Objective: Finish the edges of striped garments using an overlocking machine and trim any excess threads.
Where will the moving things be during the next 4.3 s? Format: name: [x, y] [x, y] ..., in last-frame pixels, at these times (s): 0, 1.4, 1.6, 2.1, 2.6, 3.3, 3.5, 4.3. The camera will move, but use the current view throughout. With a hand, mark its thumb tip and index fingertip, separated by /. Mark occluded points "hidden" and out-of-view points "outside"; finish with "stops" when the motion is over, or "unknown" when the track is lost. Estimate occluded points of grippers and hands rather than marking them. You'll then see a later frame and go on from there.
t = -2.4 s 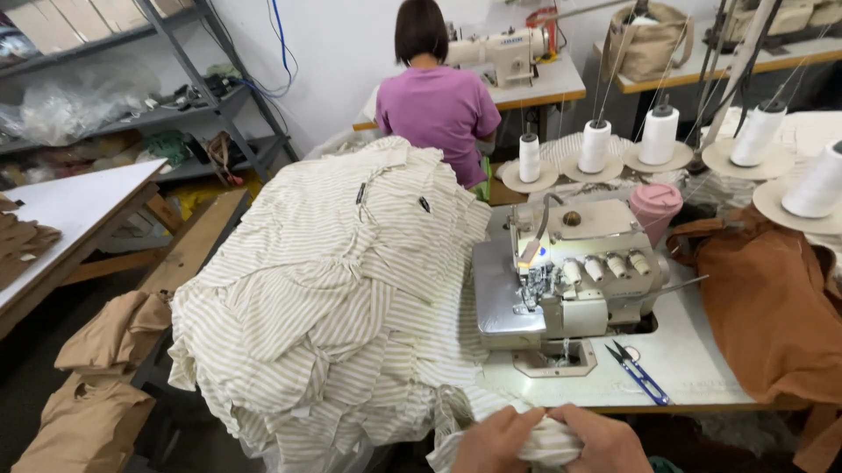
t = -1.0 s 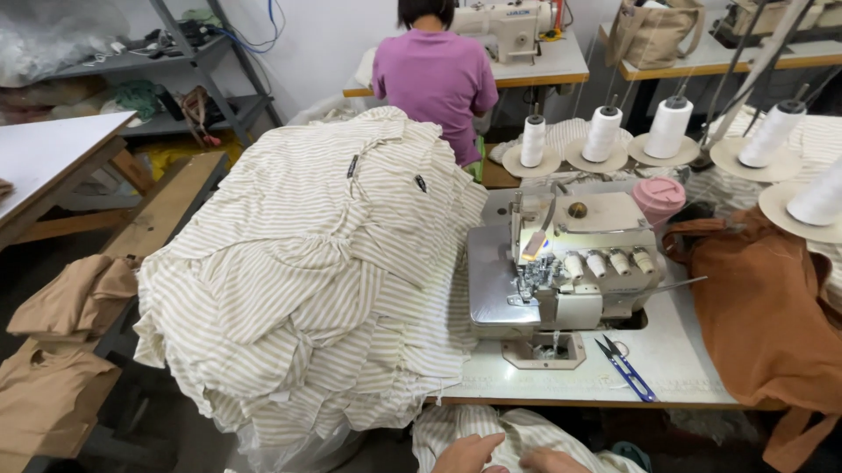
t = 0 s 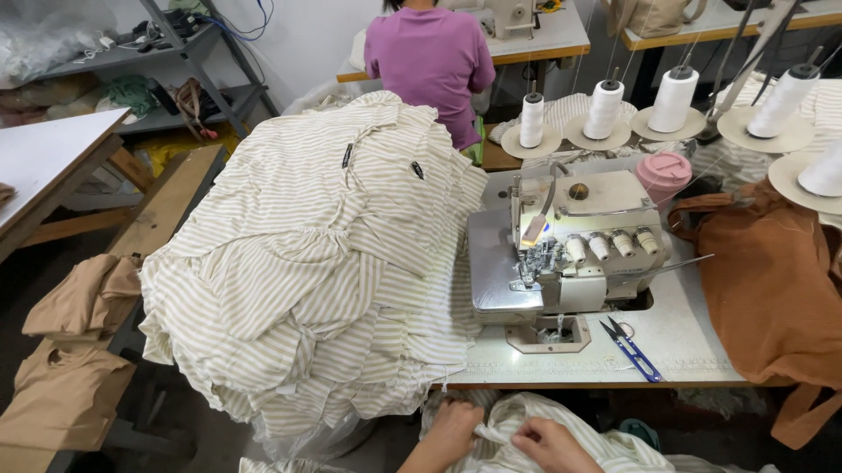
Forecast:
beige and white striped ruffled garment: [507, 436] [488, 435] [490, 449] [495, 415] [491, 416] [494, 400] [487, 399] [496, 402]
left hand: [474, 434]/[472, 428] [464, 410]/[461, 415] [470, 408]/[476, 408] [405, 283]/[404, 284] [342, 203]/[337, 206] [416, 237]/[412, 239] [392, 242]/[390, 242] [369, 260]/[365, 263]
right hand: [512, 440]/[519, 449] [480, 415]/[474, 423] [482, 421]/[479, 418] [536, 431]/[556, 442] outside/[622, 454] [505, 372]/[508, 365] [509, 391]/[512, 390] [520, 389]/[526, 389]

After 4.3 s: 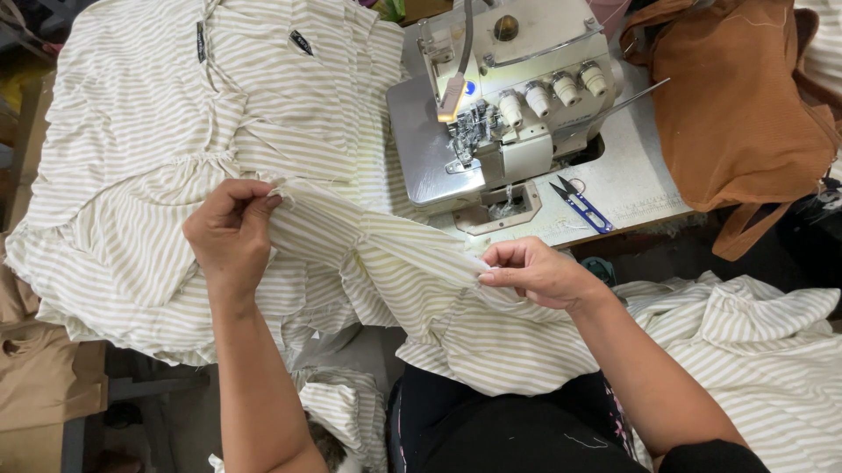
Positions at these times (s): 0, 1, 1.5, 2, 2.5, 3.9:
beige and white striped ruffled garment: [454, 302] [458, 310] [459, 312] [473, 324] [482, 344] [466, 347]
left hand: [275, 189]/[270, 194] [228, 270]/[233, 259] [254, 256]/[248, 270] [328, 268]/[319, 268] [363, 283]/[354, 283] [432, 290]/[427, 286]
right hand: [477, 281]/[484, 278] [493, 276]/[496, 277] [504, 280]/[509, 293] [542, 270]/[553, 265] [563, 290]/[573, 287] [484, 334]/[478, 279]

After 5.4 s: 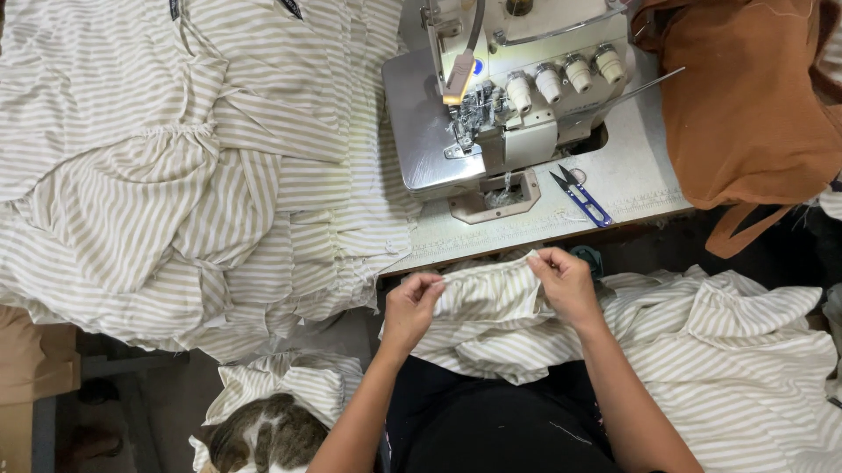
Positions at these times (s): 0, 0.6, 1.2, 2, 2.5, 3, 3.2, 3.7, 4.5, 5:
beige and white striped ruffled garment: [487, 322] [495, 309] [492, 309] [491, 307] [488, 309] [488, 311] [494, 311] [485, 262] [478, 292] [484, 317]
left hand: [442, 288]/[442, 284] [444, 256]/[438, 255] [439, 257]/[432, 257] [440, 258]/[434, 261] [439, 260]/[433, 262] [437, 259]/[431, 260] [432, 259]/[427, 259] [452, 251]/[441, 228] [471, 255]/[470, 258] [476, 244]/[476, 248]
right hand: [531, 260]/[528, 260] [545, 239]/[547, 237] [542, 238]/[546, 235] [545, 241]/[548, 239] [543, 240]/[547, 239] [542, 238]/[548, 236] [539, 233]/[545, 232] [513, 226]/[510, 228] [480, 253]/[474, 251] [489, 245]/[486, 243]

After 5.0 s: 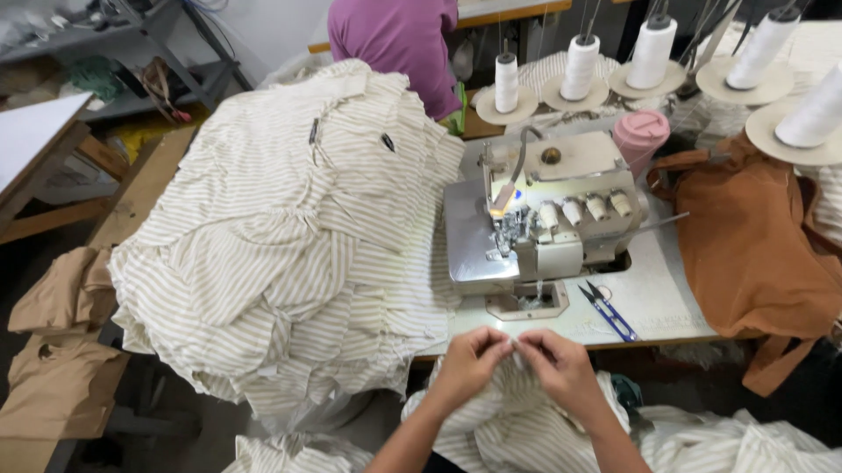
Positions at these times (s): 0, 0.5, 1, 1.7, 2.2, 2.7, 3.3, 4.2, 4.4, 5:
beige and white striped ruffled garment: [513, 418] [517, 423] [519, 437] [521, 447] [523, 394] [522, 394] [516, 408] [518, 391] [499, 405] [478, 365]
left hand: [511, 347]/[510, 351] [497, 326]/[498, 330] [499, 364]/[500, 368] [470, 380]/[455, 375] [469, 398]/[469, 396] unknown
right hand: [522, 350]/[519, 348] [524, 351]/[515, 344] [502, 363]/[501, 362] outside [474, 434]/[486, 441] [483, 415]/[490, 421] [578, 400]/[575, 404] [524, 424]/[514, 426] [524, 406]/[521, 407] [557, 414]/[554, 405]

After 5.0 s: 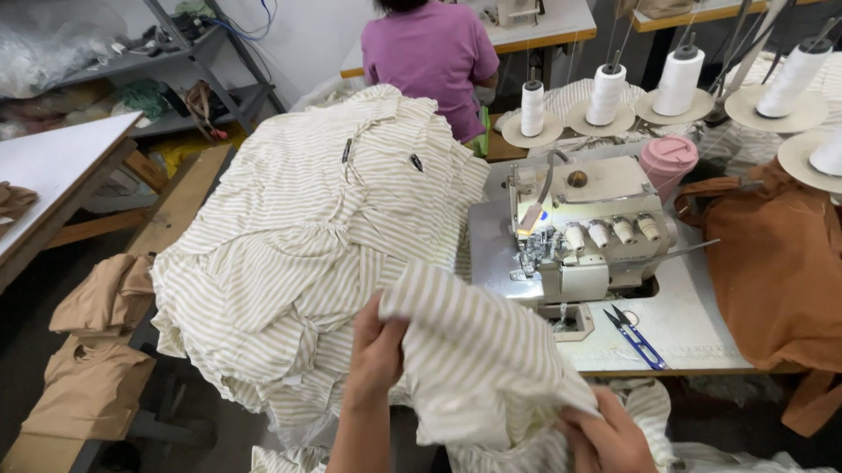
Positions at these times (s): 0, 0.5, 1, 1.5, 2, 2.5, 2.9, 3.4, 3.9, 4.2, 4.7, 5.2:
beige and white striped ruffled garment: [487, 368] [518, 384] [521, 383] [533, 408] [534, 390] [506, 373] [524, 388] [509, 394] stops
left hand: [412, 309]/[417, 292] [469, 342]/[450, 311] [481, 355]/[500, 341] [486, 385]/[489, 385] [472, 313]/[480, 304] [428, 308]/[429, 284] [495, 349]/[522, 327] [567, 366]/[585, 368] [433, 359]/[441, 317] [478, 345]/[489, 316] [509, 353]/[499, 342] [505, 359]/[505, 355]
right hand: [561, 420]/[558, 411] [555, 414]/[563, 417] [551, 398]/[556, 401] [572, 384]/[573, 391] [616, 371]/[619, 387] [565, 426]/[564, 432] [559, 411]/[560, 419] [581, 412]/[581, 415] [556, 374]/[559, 381] [541, 370]/[548, 377] [545, 378]/[553, 384] [549, 383]/[553, 389]

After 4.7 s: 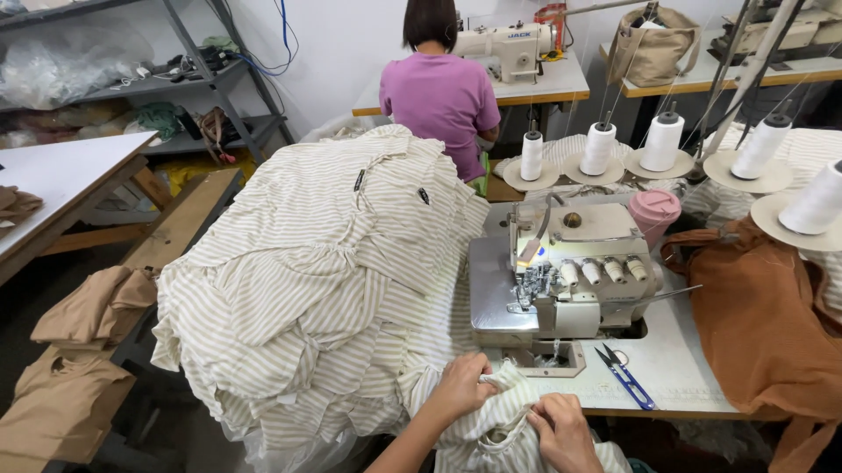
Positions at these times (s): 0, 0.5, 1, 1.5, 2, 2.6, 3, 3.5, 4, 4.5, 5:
beige and white striped ruffled garment: [497, 420] [494, 425] [494, 433] [490, 441] [489, 442] [507, 435] [513, 438] [511, 438] [512, 439] [513, 443] [516, 432]
left hand: [495, 388]/[486, 376] [491, 393]/[492, 389] [489, 402]/[495, 400] [491, 404]/[486, 409] [464, 372]/[486, 374] [458, 340]/[466, 342] [471, 355]/[476, 350] [471, 346]/[470, 347] [470, 343]/[466, 343] stops
right hand: [530, 415]/[538, 421] [533, 420]/[537, 427] [524, 426]/[530, 432] [527, 431]/[531, 438] [518, 462]/[522, 454] [566, 441]/[567, 444] [557, 442]/[565, 447] [555, 450]/[564, 453] [554, 453]/[563, 457] stops

